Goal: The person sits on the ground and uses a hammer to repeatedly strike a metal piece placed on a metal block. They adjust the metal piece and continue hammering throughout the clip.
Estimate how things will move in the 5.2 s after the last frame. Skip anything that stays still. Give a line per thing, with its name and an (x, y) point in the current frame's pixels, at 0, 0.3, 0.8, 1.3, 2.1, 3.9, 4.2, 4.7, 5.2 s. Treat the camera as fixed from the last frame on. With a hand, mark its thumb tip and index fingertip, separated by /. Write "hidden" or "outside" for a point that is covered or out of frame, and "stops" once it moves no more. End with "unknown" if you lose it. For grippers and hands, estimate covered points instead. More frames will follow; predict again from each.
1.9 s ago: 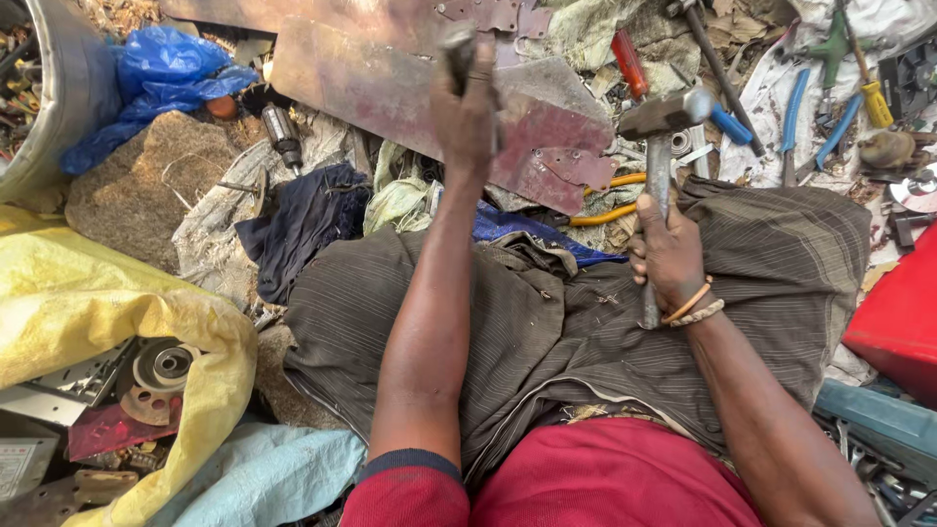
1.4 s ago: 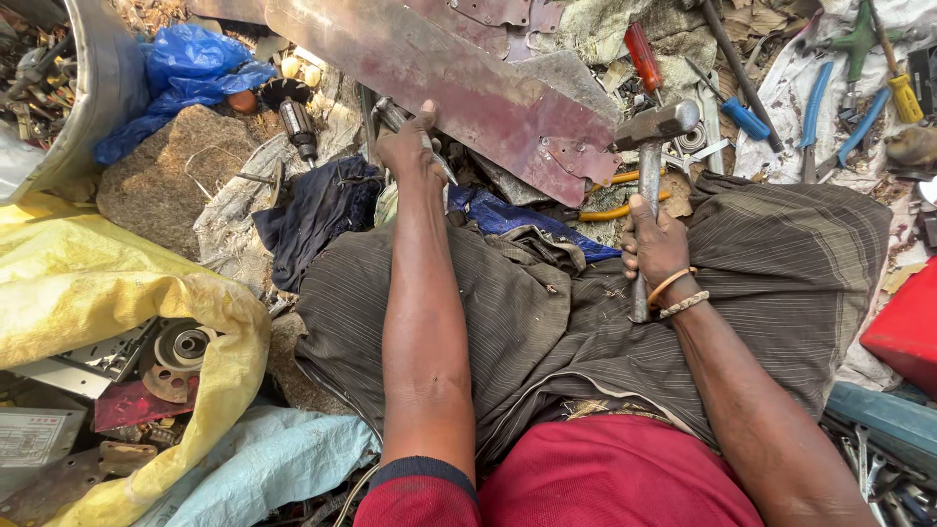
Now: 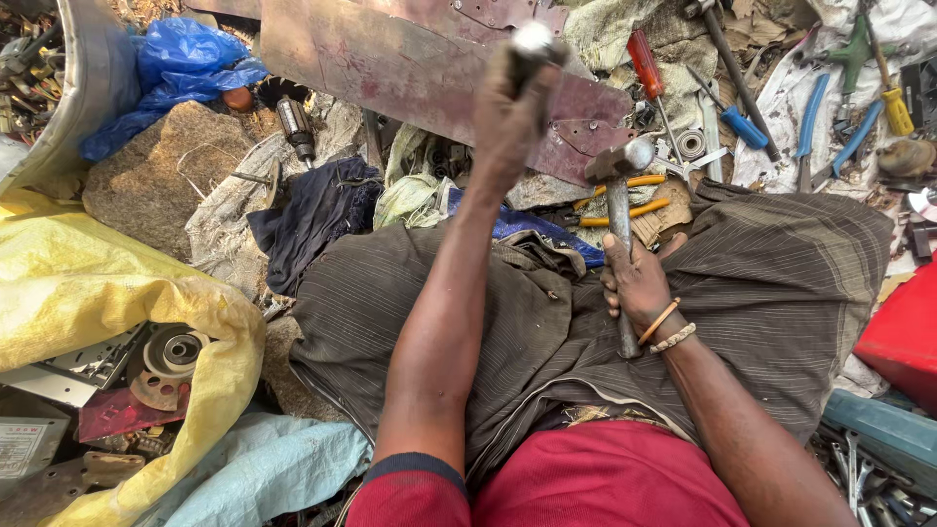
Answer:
steel hammer: (618, 212) (617, 214) (616, 213) (616, 213) (898, 278) (667, 173) (846, 190) (683, 229) (589, 293)
steel chisel punch: (530, 59) (590, 107) (595, 112) (604, 116) (626, 124) (617, 123) (621, 122) (563, 108) hidden
left hand: (542, 75)/(537, 62) (609, 123)/(603, 78) (612, 131)/(607, 82) (611, 139)/(609, 91) (620, 141)/(635, 96) (624, 141)/(637, 109) (624, 138)/(634, 111) (582, 85)/(577, 84) (443, 156)/(435, 155)
right hand: (608, 238)/(611, 264) (609, 238)/(611, 266) (608, 241)/(610, 267) (609, 238)/(609, 264) outside/(904, 260) (707, 218)/(691, 241) (790, 249)/(752, 270) (676, 253)/(657, 281) (575, 313)/(594, 322)

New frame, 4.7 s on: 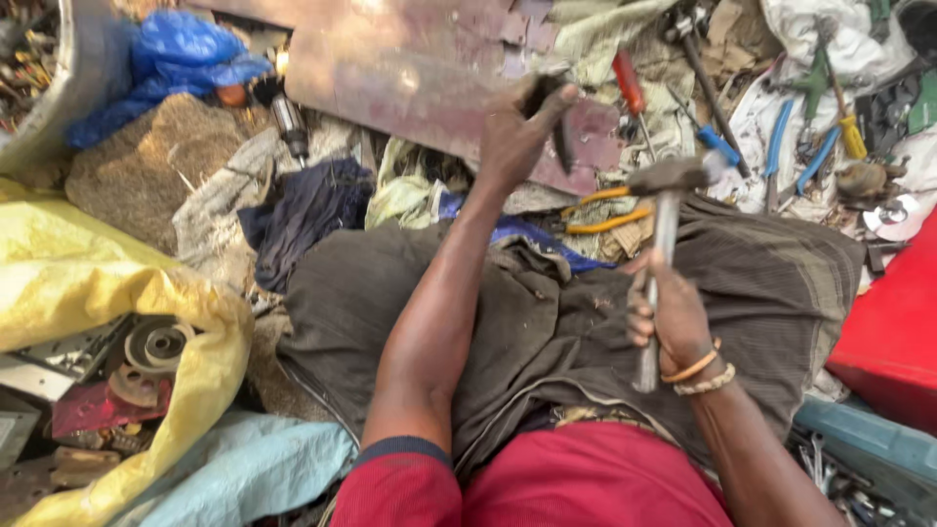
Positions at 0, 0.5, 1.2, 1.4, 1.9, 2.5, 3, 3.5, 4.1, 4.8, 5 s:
steel hammer: (666, 234) (576, 297) stops
maroon metal fan blade: (447, 105) (447, 105) (455, 113) (454, 114) (447, 138) (429, 149) (444, 142) (451, 148) (453, 144) (451, 126) (437, 121)
steel chisel punch: (553, 117) hidden hidden hidden hidden (431, 199) stops
blue-handled screwdriver: (707, 135) (707, 135) (707, 135) (714, 127) (667, 133) (600, 151) (647, 188) (598, 238) (578, 187) (721, 137) (721, 137)
small maroon blade bracket: (591, 146) (591, 146) (585, 152) (583, 154) (597, 160) (595, 156) (594, 152) (591, 156) (594, 155) (643, 152) hidden
left hand: (571, 98)/(566, 97) (435, 161)/(427, 160) (515, 169)/(518, 88) (523, 179)/(513, 89) (532, 165)/(528, 118) (546, 164)/(546, 134) (554, 140)/(550, 92) (552, 137)/(540, 93) (548, 141)/(542, 99) (488, 147)/(486, 135) (473, 181)/(474, 158)
right hand: (659, 261)/(640, 288) (561, 319)/(579, 328) (695, 168)/(709, 151) (701, 143)/(704, 136) (669, 147)/(682, 134) (605, 156)/(643, 145) (648, 199)/(658, 183) (595, 248)/(615, 246) (576, 203)/(590, 193) (556, 301)/(582, 279) (555, 318)/(575, 288)

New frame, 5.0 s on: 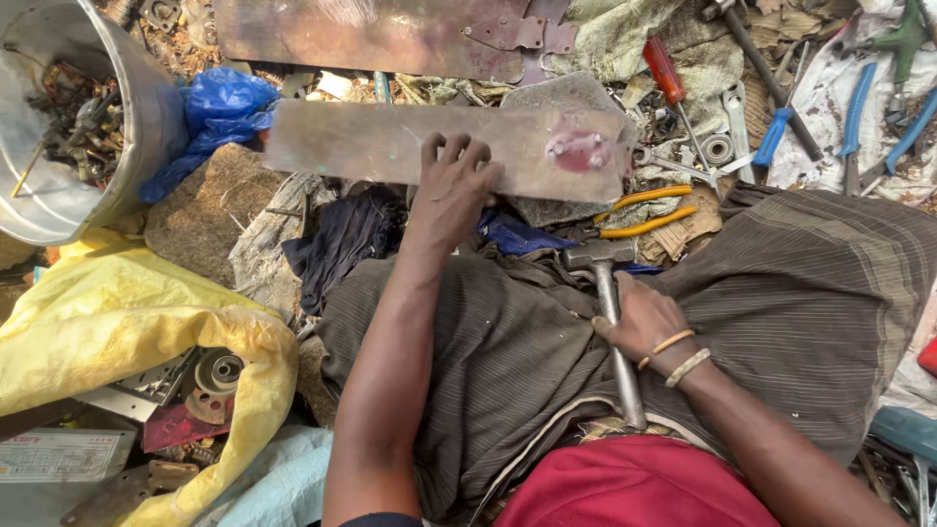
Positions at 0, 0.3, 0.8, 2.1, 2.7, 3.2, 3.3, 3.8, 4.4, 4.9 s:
steel hammer: (612, 310) (629, 304) (737, 193) (844, 63) (884, 115) (627, 187) (672, 179) (644, 236) (640, 281) (640, 281)
maroon metal fan blade: (447, 146) (463, 147) (454, 124) (462, 106) (456, 92) (447, 107) (439, 116) (401, 111) (499, 60) outside
small maroon blade bracket: hidden hidden hidden hidden hidden hidden hidden (550, 169) (549, 118) (488, 91)
left hand: (498, 192)/(497, 170) (438, 157)/(434, 182) (422, 133)/(407, 135) (446, 117)/(424, 115) (430, 107)/(415, 109) (413, 113)/(384, 114) (412, 110)/(358, 113) (522, 190)/(529, 174) (505, 32)/(494, 56) outside
right hand: (598, 322)/(619, 290) (620, 289)/(609, 292) (712, 256)/(731, 208) (743, 214)/(750, 222) (784, 192)/(769, 205) (635, 248)/(644, 267) (660, 242)/(663, 262) (609, 238)/(644, 189) (563, 143)/(563, 130) (495, 174)/(482, 162)

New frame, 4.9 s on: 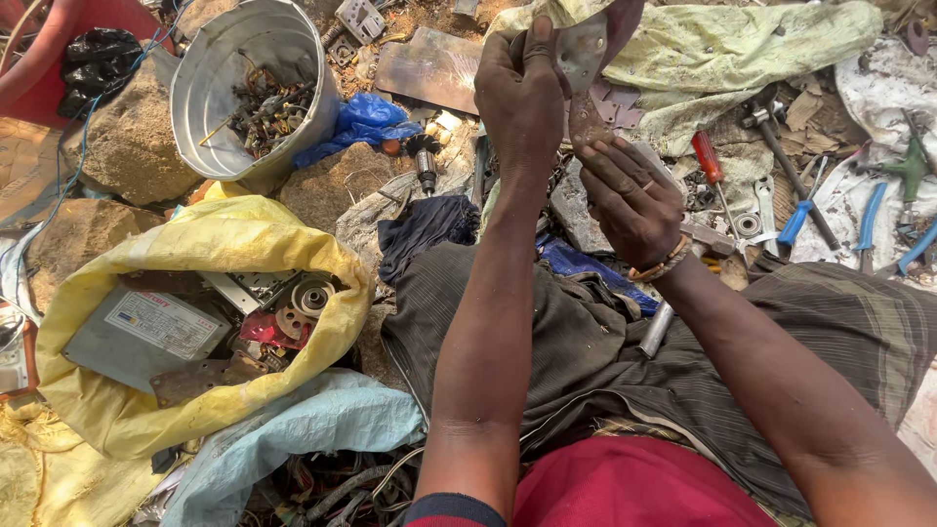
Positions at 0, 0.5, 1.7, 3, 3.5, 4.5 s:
maroon metal fan blade: (589, 41) (621, 121) (623, 178) (547, 144) (704, 172) (740, 196)
small maroon blade bracket: (586, 124) (598, 192) (649, 229) (273, 347) stops
left hand: (540, 19)/(548, 52) (570, 106)/(572, 135) (639, 229)/(641, 212) (462, 184)/(468, 178) (457, 153)/(484, 174) (557, 208)/(556, 201)
right hand: (580, 176)/(574, 164) (575, 203)/(621, 172) (658, 271)/(654, 257) (741, 224)/(699, 230) (872, 188)/(863, 161) (887, 192)/(909, 158)

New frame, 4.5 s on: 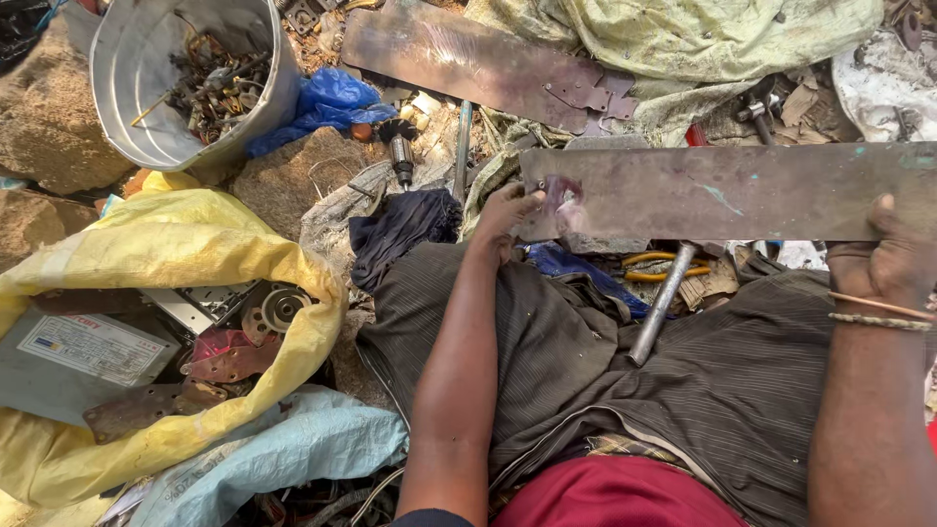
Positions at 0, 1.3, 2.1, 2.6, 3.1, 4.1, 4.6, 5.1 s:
steel hammer: (669, 285) (669, 285) (668, 282) (789, 211) (657, 183) (658, 212) (706, 256) (699, 265)
maroon metal fan blade: (732, 193) (616, 191) (559, 159) (561, 164) (565, 172) (545, 161) (559, 263) hidden
left hand: (542, 200)/(540, 191) (569, 188)/(575, 198) (520, 155)/(506, 157) (520, 163)/(513, 164) (517, 171)/(496, 168) (495, 164)/(480, 160) (516, 180)/(512, 173) outside
right hand: (879, 196)/(900, 160) (589, 247)/(581, 193) (636, 300)/(675, 273) (745, 258)/(765, 236) (641, 233)/(654, 240) (651, 253)/(656, 266) (686, 270)/(687, 279) (672, 279)/(677, 288)

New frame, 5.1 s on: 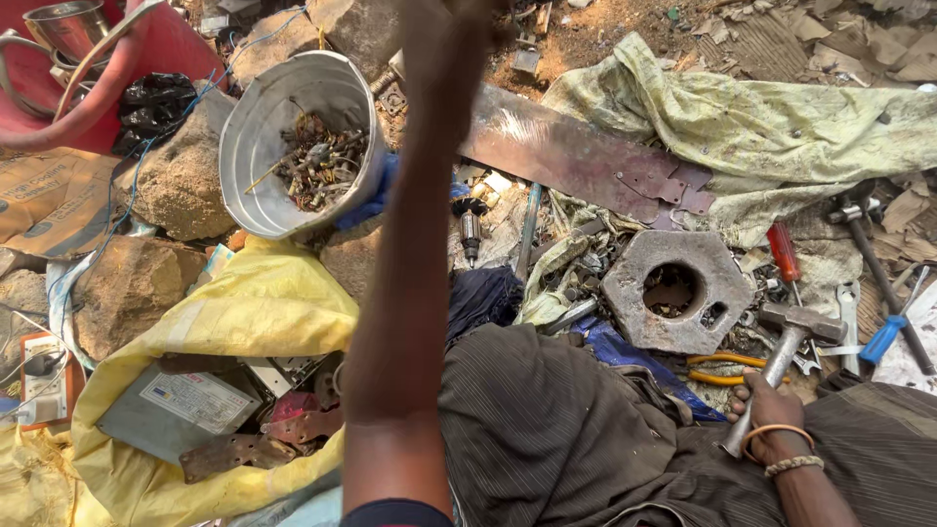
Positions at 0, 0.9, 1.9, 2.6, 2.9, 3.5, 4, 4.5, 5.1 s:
steel hammer: (776, 366) (732, 399) (777, 371) (716, 290) (705, 290) (847, 336) stops
steel chisel punch: hidden hidden (583, 313) (583, 313) (583, 313) hidden hidden (564, 251) (680, 261)
maroon metal fan blade with bracket: (564, 154) (555, 156) (591, 191) (584, 186) (584, 188) (625, 246) (625, 254) (619, 243) (628, 247)
left hand: outside (535, 197)/(529, 189) (598, 226)/(580, 221) (606, 238)/(582, 234) (605, 233)/(581, 232) (617, 284)/(598, 290) (563, 296)/(560, 297) (560, 233)/(548, 231) (693, 281)/(692, 259)
right hand: (744, 371)/(749, 380) (671, 219)/(687, 200) (752, 360)/(753, 365) (703, 324)/(715, 329) (696, 316)/(710, 335) (760, 329)/(802, 309) (676, 350)/(702, 303) (669, 339)/(697, 295) (714, 339)/(758, 301)

